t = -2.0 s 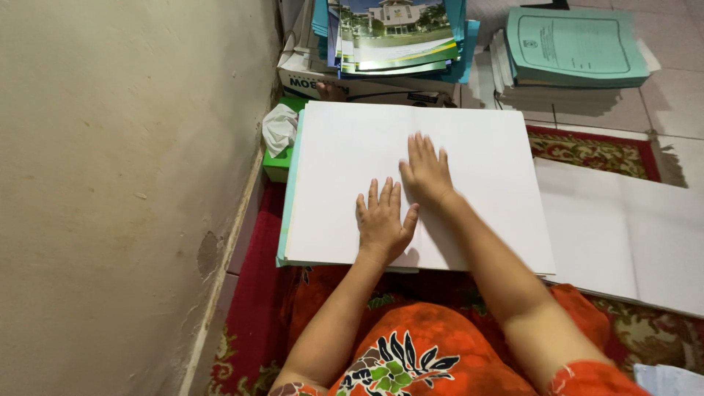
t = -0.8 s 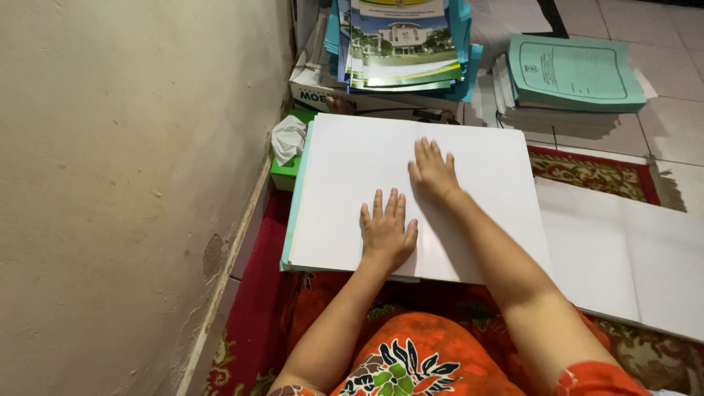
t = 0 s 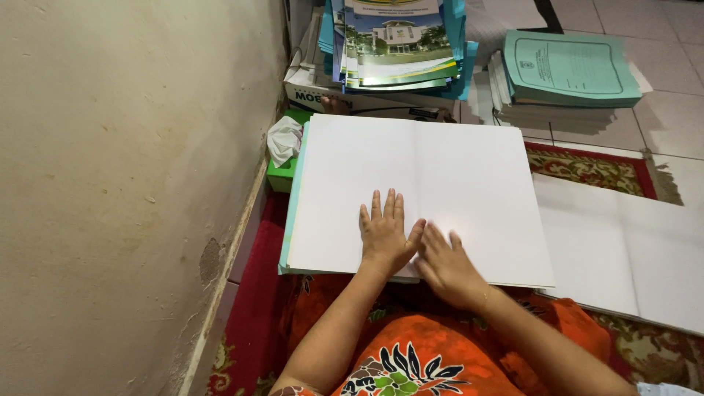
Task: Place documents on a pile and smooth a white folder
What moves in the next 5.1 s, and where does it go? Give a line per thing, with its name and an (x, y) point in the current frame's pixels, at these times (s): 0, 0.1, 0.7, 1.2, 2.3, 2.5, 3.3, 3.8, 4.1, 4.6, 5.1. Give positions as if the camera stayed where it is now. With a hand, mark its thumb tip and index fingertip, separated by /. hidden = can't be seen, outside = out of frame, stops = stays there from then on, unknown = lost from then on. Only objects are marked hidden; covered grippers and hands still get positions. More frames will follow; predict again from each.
left hand: (423, 220)/(400, 197) (426, 222)/(401, 199) (425, 219)/(401, 199) (431, 225)/(402, 201) (430, 221)/(403, 200) (429, 220)/(403, 200) (434, 224)/(406, 202) (435, 220)/(407, 199) (428, 214)/(403, 196) (306, 214)/(290, 220) (301, 227)/(286, 232)
right hand: (417, 260)/(413, 230) (409, 210)/(408, 183) (420, 249)/(414, 214) (407, 156)/(411, 137) (406, 140)/(415, 123) (404, 164)/(412, 143) (408, 144)/(418, 125) (422, 245)/(419, 210) (499, 251)/(513, 229) (504, 239)/(530, 220) (505, 255)/(531, 234)

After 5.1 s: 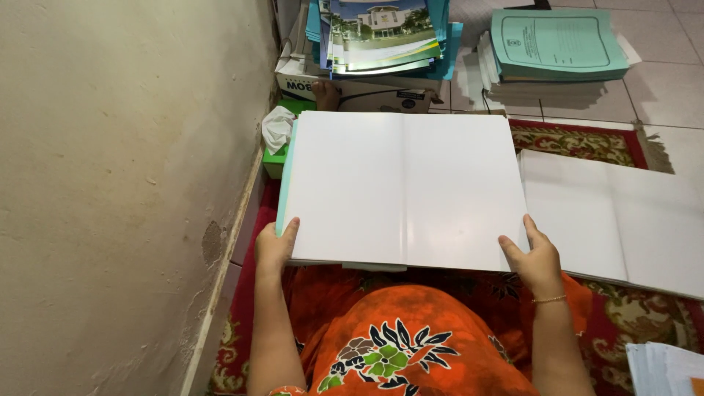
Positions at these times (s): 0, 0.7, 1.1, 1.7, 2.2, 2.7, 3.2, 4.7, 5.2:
left hand: (299, 221)/(286, 226) (403, 206)/(396, 182) (405, 209)/(398, 185) (403, 207)/(395, 180) (400, 206)/(397, 182) (404, 205)/(397, 182) (404, 201)/(397, 181) (438, 165)/(410, 142) (446, 209)/(423, 172)
right hand: (502, 239)/(528, 217) (418, 250)/(414, 222) (407, 148)/(412, 131) (411, 271)/(407, 236) (398, 136)/(405, 117) (414, 264)/(410, 233) (398, 141)/(404, 121) (480, 230)/(511, 212) (481, 230)/(514, 208)

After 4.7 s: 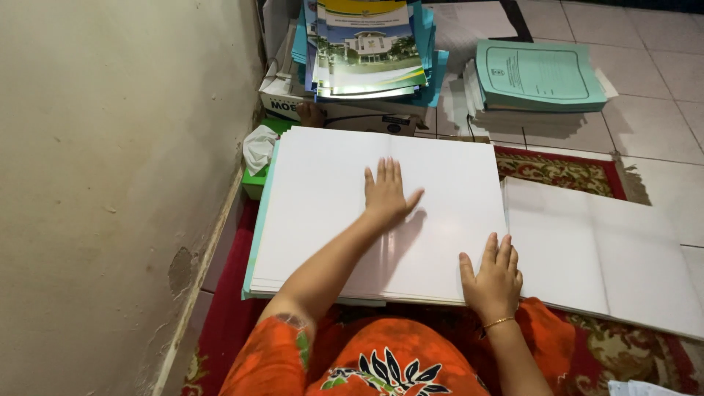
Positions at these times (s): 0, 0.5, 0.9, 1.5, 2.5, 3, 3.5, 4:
left hand: (423, 190)/(396, 166) (431, 234)/(408, 196) (428, 220)/(398, 182) (412, 289)/(399, 234) (418, 336)/(417, 271) (424, 166)/(395, 138) (375, 298)/(352, 248) (406, 284)/(372, 239)

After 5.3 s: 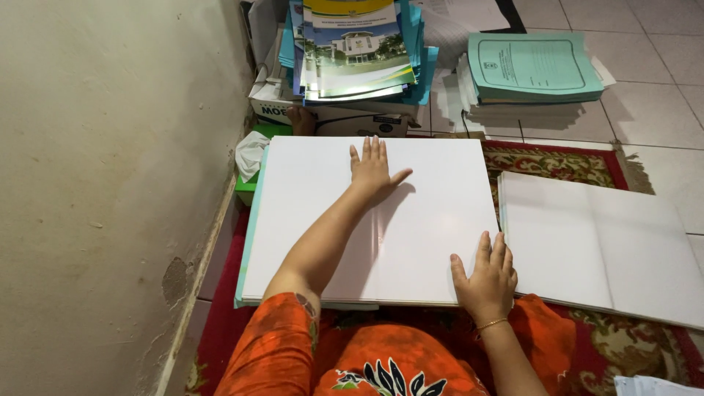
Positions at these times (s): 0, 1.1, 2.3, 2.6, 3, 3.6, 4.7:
left hand: (412, 169)/(381, 145) (414, 186)/(385, 157) (421, 267)/(393, 223) (332, 274)/(293, 246) (385, 277)/(343, 237) (413, 173)/(384, 146) (412, 235)/(389, 196)

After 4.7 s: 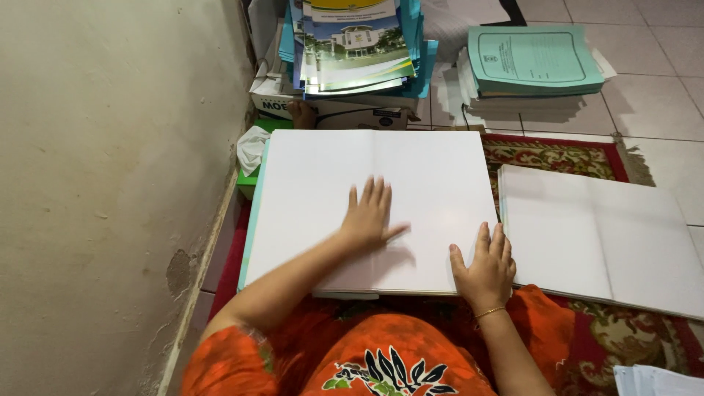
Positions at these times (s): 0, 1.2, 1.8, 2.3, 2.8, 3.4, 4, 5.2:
left hand: (412, 228)/(388, 190) (394, 276)/(366, 234) (387, 238)/(367, 208) (383, 227)/(363, 198) (374, 223)/(365, 199) (376, 226)/(366, 199) (375, 227)/(341, 200) (270, 273)/(254, 274)
right hand: (453, 246)/(484, 226) (454, 242)/(485, 223) (457, 226)/(487, 208) (459, 220)/(487, 204) (382, 233)/(385, 206) (397, 224)/(409, 198) (457, 218)/(487, 205) (443, 223)/(475, 204)

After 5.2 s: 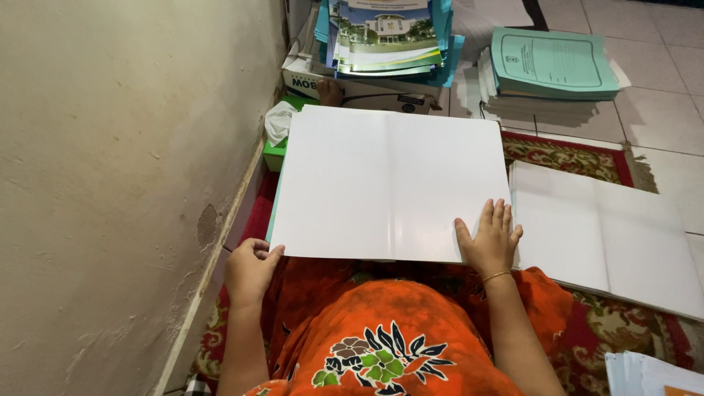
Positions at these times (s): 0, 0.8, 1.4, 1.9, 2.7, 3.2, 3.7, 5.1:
white folder with printed building cover: (389, 185) (416, 188) (459, 186) (427, 195) (423, 210) stops
left hand: (284, 251)/(268, 251) (376, 220)/(380, 197) (444, 198)/(417, 171) (418, 221)/(394, 182) (427, 237)/(395, 194) (423, 231)/(393, 194) stops
right hand: (458, 218)/(489, 204) (456, 220)/(488, 204) (500, 223)/(513, 201) (502, 231)/(501, 213) (440, 191)/(460, 174) (435, 227)/(450, 199) (434, 187)/(452, 166) (434, 216)/(455, 193)

